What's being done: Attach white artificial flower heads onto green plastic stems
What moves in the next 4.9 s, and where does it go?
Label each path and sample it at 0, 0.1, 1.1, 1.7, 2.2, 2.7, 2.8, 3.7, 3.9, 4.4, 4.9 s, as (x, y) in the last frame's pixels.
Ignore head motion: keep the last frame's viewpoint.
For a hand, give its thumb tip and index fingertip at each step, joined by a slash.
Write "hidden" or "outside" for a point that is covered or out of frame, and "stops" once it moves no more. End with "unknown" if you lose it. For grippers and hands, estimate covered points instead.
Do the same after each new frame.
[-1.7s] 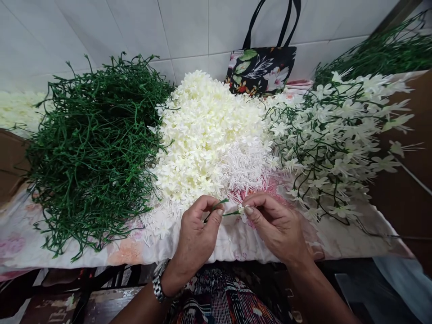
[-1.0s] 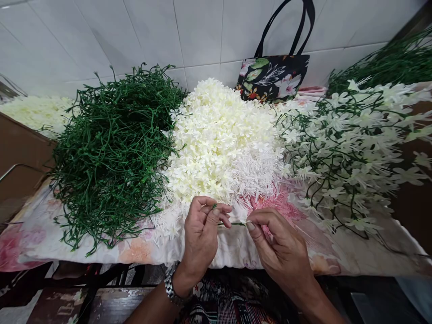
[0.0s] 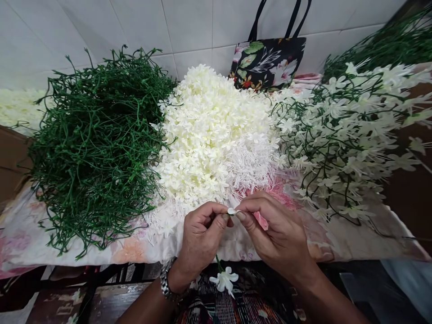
green stem with white flowers: (218, 245) (216, 244) (213, 245) (212, 243) (215, 242) (213, 240) (214, 240) (217, 240) (217, 241) (209, 244) (213, 248)
left hand: (228, 213)/(232, 219) (228, 210)/(231, 218) (226, 212)/(228, 223) (227, 211)/(227, 217) (228, 214)/(228, 218) (226, 210)/(226, 213) (225, 211)/(225, 214) (223, 211)/(225, 221) (224, 213)/(226, 221) (226, 211)/(223, 216) (227, 215)/(227, 222)
right hand: (240, 212)/(239, 220) (239, 211)/(236, 218) (235, 209)/(230, 217) (233, 210)/(228, 213) (238, 210)/(234, 215) (234, 210)/(232, 212) (236, 209)/(233, 212) (235, 207)/(229, 216) (234, 209)/(228, 217) (240, 214)/(236, 208) (239, 214)/(233, 219)

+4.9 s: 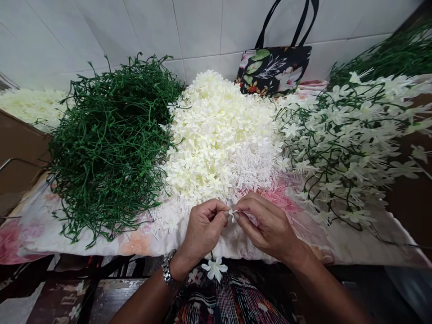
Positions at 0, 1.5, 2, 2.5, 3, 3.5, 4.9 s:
green stem with white flowers: (215, 243) (223, 239) outside hidden hidden hidden hidden
left hand: (230, 213)/(230, 220) (237, 212)/(237, 215) unknown
right hand: (241, 212)/(235, 216) (245, 211)/(240, 218) outside (329, 149)/(318, 152) (246, 184)/(240, 192) (243, 186)/(239, 191) (233, 214)/(229, 223)

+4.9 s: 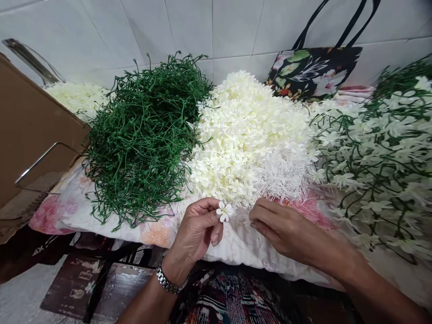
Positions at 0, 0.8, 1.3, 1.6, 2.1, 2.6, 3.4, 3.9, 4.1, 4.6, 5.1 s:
white flower head: (223, 212) (234, 219) (237, 221) (240, 221) (244, 224) (242, 227) (235, 236) (233, 235) (233, 234) (223, 216) hidden
left hand: (229, 216)/(222, 209) (234, 217)/(235, 217) (230, 226)/(241, 232) (230, 232)/(245, 229) (230, 233)/(244, 226) (238, 232)/(245, 234) (233, 237)/(236, 246) (230, 235)/(235, 242) (229, 234)/(232, 241) (215, 215)/(223, 220) (218, 209)/(228, 213)
right hand: (260, 219)/(255, 228) (247, 230)/(245, 228) (243, 225)/(239, 227) (244, 224)/(242, 229) (250, 228)/(251, 236) (246, 232)/(247, 242) (235, 243)/(236, 246) (239, 233)/(236, 241) (241, 232)/(237, 240) (250, 211)/(245, 213) (263, 216)/(260, 218)

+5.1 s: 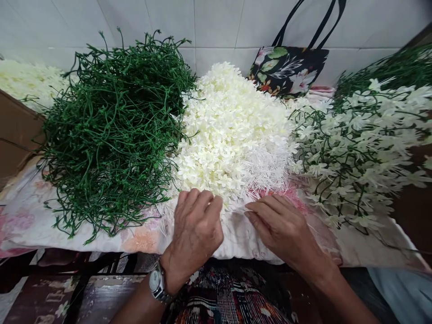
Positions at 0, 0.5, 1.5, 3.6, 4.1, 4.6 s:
white flower head: hidden (220, 205) (242, 217) hidden hidden hidden
left hand: (208, 207)/(219, 210) (225, 196)/(230, 207) (243, 218)/(236, 215) (118, 187)/(125, 187) (99, 185)/(104, 193) (136, 171)/(143, 177)
right hand: (252, 209)/(249, 211) (263, 212)/(262, 217) (249, 218)/(249, 224) unknown

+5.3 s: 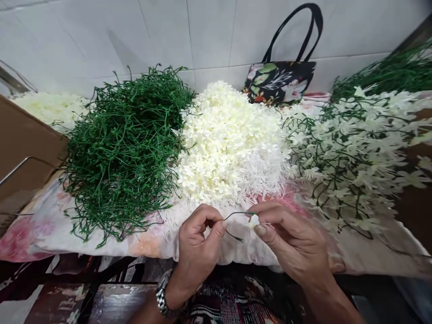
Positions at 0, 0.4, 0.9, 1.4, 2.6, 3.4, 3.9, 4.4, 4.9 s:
white flower head: (253, 221) (261, 222) (251, 227) (250, 231) (241, 227) (238, 228) (241, 231) (240, 229) (238, 228)
forked green plastic stem: (223, 221) (236, 233) (233, 237) (228, 252) (231, 243) (228, 259) (230, 260) (231, 262) (231, 264)
left hand: (222, 221)/(223, 230) (233, 233)/(238, 240) (236, 227)/(244, 226) (241, 228)/(236, 233) (236, 228)/(239, 234) (236, 225)/(233, 229) (240, 227)/(236, 232) stops
right hand: (255, 224)/(254, 227) (264, 223)/(266, 230) (256, 230)/(255, 235) (253, 232)/(253, 239) (244, 229)/(243, 235) (245, 233)/(245, 224) (249, 234)/(245, 233) (246, 231)/(240, 234) (246, 231)/(240, 234)

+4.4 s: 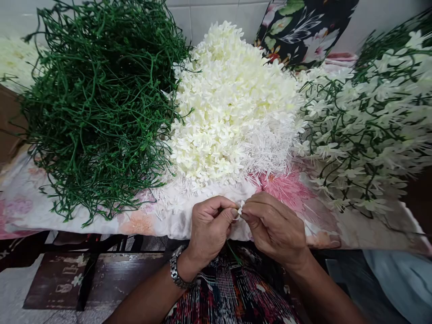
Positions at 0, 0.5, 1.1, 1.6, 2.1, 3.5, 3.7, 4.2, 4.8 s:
white flower head: hidden hidden hidden (211, 199) (211, 199) (209, 204) (210, 208) (218, 212) (219, 212)
white flower head: (240, 210) (238, 210) (192, 205) (195, 232) (182, 211) (184, 198) (184, 200) (195, 210) (200, 220)
forked green plastic stem: (228, 243) (229, 246) (209, 225) (202, 238) (173, 218) (194, 197) (197, 199) (205, 209) (195, 224)
left hand: (239, 210)/(239, 216) (242, 208)/(237, 214) (195, 200)/(187, 197) (210, 228)/(207, 239) (194, 206)/(197, 211) (207, 199)/(199, 198) (210, 205)/(204, 203) (216, 211)/(213, 211) (216, 215)/(219, 213)
right hand: (246, 212)/(240, 216) (247, 212)/(240, 216) (222, 235)/(215, 232) (215, 232)/(207, 231) (247, 177)/(246, 185) (238, 215)/(229, 221) (231, 214)/(221, 218) (231, 216)/(222, 222) (229, 217)/(220, 221)

